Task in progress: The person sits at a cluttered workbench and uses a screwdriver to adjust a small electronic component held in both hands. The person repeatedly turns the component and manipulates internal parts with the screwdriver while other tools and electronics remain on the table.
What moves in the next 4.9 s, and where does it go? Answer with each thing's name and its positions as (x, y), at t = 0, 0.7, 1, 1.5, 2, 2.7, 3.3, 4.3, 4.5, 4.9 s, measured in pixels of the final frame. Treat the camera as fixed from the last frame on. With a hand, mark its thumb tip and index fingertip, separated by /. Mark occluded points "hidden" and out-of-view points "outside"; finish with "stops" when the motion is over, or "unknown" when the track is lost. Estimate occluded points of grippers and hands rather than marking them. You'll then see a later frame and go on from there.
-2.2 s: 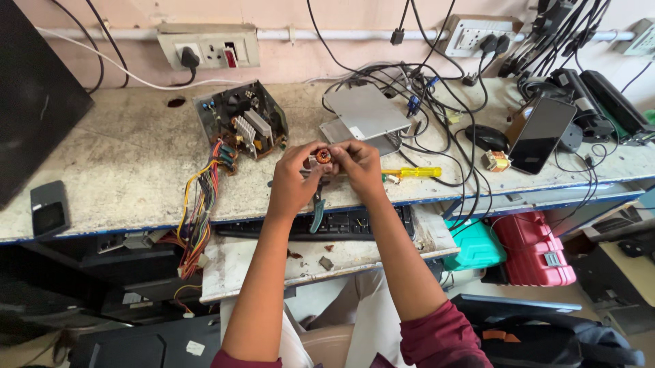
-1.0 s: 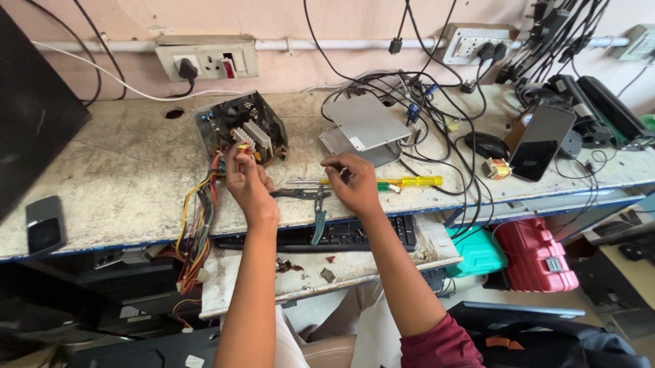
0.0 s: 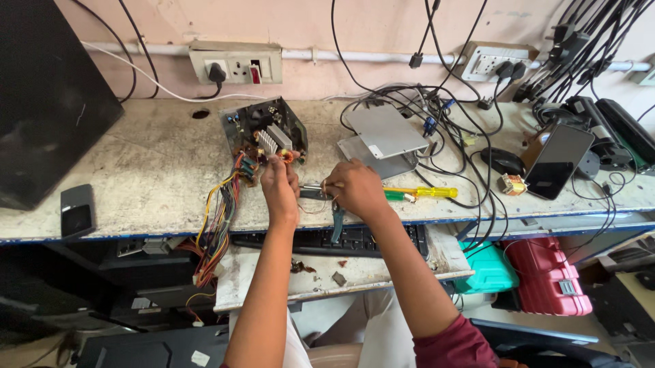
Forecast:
copper-wound toroidal coil: (287, 156) (291, 156) (311, 162) (318, 163) (332, 173) (330, 165) stops
green-handled screwdriver: (391, 195) (388, 190) (403, 195) (404, 199) (408, 198) (405, 192) stops
left hand: (272, 155)/(297, 157) (275, 155)/(299, 157) (300, 164)/(317, 157) (307, 158)/(326, 161) (338, 184)/(335, 164) (331, 173)/(332, 156) (329, 172)/(329, 154) (324, 168)/(328, 156) stops
right hand: (325, 190)/(327, 187) (336, 174)/(328, 163) (345, 170)/(344, 167) (345, 168)/(349, 173) (355, 166)/(357, 168) (341, 179)/(345, 171) (346, 180)/(344, 170) (344, 178)/(342, 170) stops

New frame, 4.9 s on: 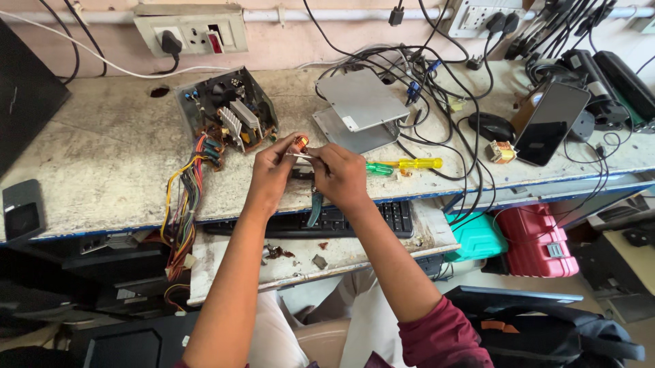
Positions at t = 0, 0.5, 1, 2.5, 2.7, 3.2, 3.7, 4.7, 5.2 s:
copper-wound toroidal coil: (301, 142) (303, 143) (295, 145) (283, 144) (285, 146) (287, 148) (286, 147) (295, 146) (296, 147)
left hand: (299, 146)/(304, 135) (304, 151)/(308, 136) (303, 155)/(296, 131) (280, 146)/(291, 138) (287, 149)/(291, 138) (294, 151)/(293, 141) (293, 151)/(292, 141) (291, 152)/(294, 135) (296, 156)/(295, 136)

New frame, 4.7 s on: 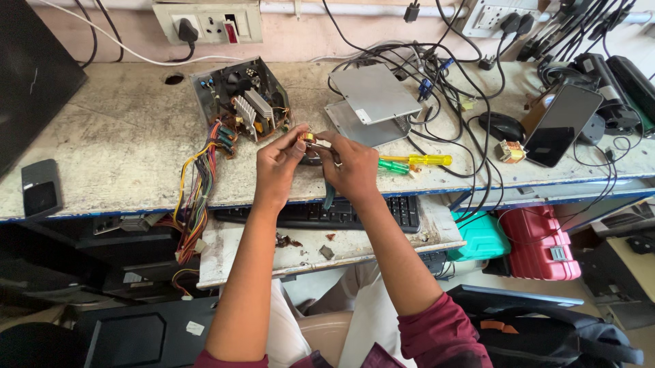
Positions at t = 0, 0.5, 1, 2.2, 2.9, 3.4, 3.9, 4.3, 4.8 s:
left hand: (302, 142)/(306, 126) (307, 147)/(306, 127) (307, 147)/(304, 129) (295, 140)/(303, 133) (296, 139)/(303, 135) (293, 141)/(302, 136) stops

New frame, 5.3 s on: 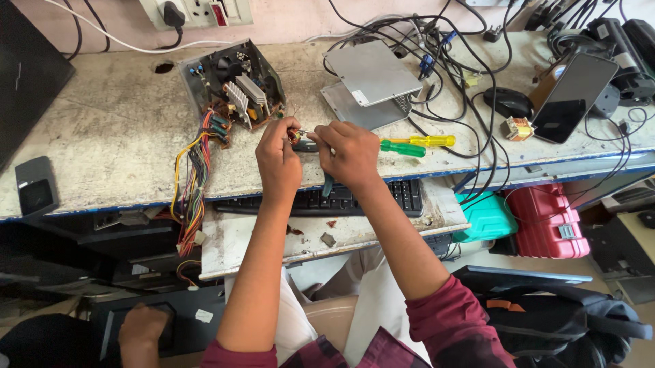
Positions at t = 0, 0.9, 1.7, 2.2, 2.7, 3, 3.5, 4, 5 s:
copper-wound toroidal coil: (294, 135) (300, 136) (308, 129) (306, 130) (302, 132) (302, 134) (302, 134) (306, 135) (305, 128)
green-handled screwdriver: (398, 148) (393, 153) (395, 155) (395, 150) (393, 130) (398, 131) (389, 143) (390, 143) (392, 148)
left hand: (286, 136)/(297, 124) (292, 129)/(295, 118) (304, 129)/(302, 129) (299, 125)/(303, 134) (315, 131)/(306, 141) (316, 133)/(303, 144) (318, 129)/(300, 145) (297, 126)/(304, 143) (297, 123)/(304, 126)
right hand: (310, 134)/(317, 135) (314, 131)/(314, 129) (327, 129)/(318, 119) (324, 133)/(314, 118) (321, 132)/(313, 119) (321, 133)/(314, 122) (322, 133)/(313, 125) (317, 132)/(313, 129) (319, 125)/(318, 123)

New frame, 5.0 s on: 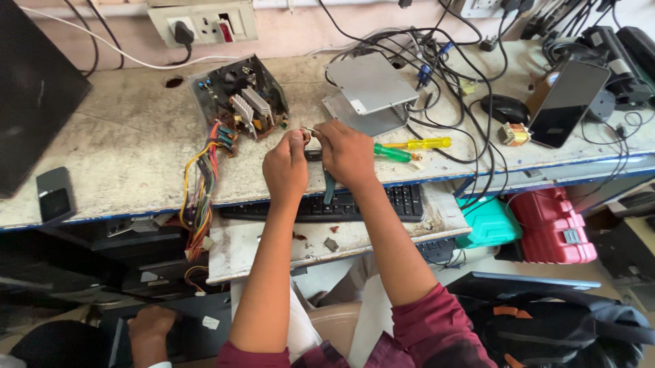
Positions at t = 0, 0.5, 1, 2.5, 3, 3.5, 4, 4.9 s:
copper-wound toroidal coil: (305, 136) (304, 137) (302, 141) (305, 133) (299, 135) (302, 144) (287, 142) (301, 145)
green-handled screwdriver: (389, 153) (391, 150) (390, 151) (392, 155) (403, 132) (403, 128) (389, 122) (372, 130)
left hand: (297, 132)/(304, 135) (295, 132)/(304, 135) (293, 132)/(299, 152) (303, 136)/(304, 129) (312, 142)/(301, 119) (310, 155)/(304, 136) (305, 149)/(289, 134) (313, 156)/(301, 141)
right hand: (318, 133)/(317, 131) (322, 132)/(322, 131) (318, 139)/(318, 138) (324, 132)/(323, 127) (325, 130)/(325, 126) (321, 141)/(323, 139) (322, 144)/(325, 146) (321, 147)/(316, 140)

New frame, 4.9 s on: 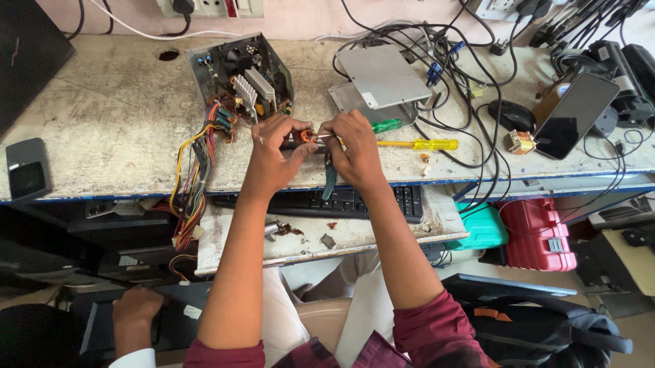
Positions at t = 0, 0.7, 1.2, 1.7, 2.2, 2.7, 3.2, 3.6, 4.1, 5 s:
copper-wound toroidal coil: (308, 136) (313, 143) (319, 154) (303, 139) (302, 139) (303, 139) (311, 142) (312, 139) (310, 138) (315, 136)
green-handled screwdriver: (384, 126) (388, 135) (391, 136) (399, 133) (409, 122) (405, 119) (390, 116) (395, 125) (394, 136) (391, 138)
left hand: (320, 148)/(308, 131) (316, 154)/(312, 139) (324, 167)/(318, 148) (316, 150)/(307, 131) (312, 149)/(307, 131) (314, 148)/(307, 133) (314, 151)/(312, 137) (317, 148)/(316, 130) (308, 134)/(313, 128) (313, 144)/(312, 133)
right hand: (328, 140)/(325, 132) (320, 131)/(328, 131) (320, 132)/(325, 129) (331, 125)/(336, 126) (324, 136)/(328, 137) (311, 147)/(328, 146) (300, 165)/(332, 154) (300, 161)/(335, 148) (305, 148)/(329, 139) (329, 135)/(325, 129)

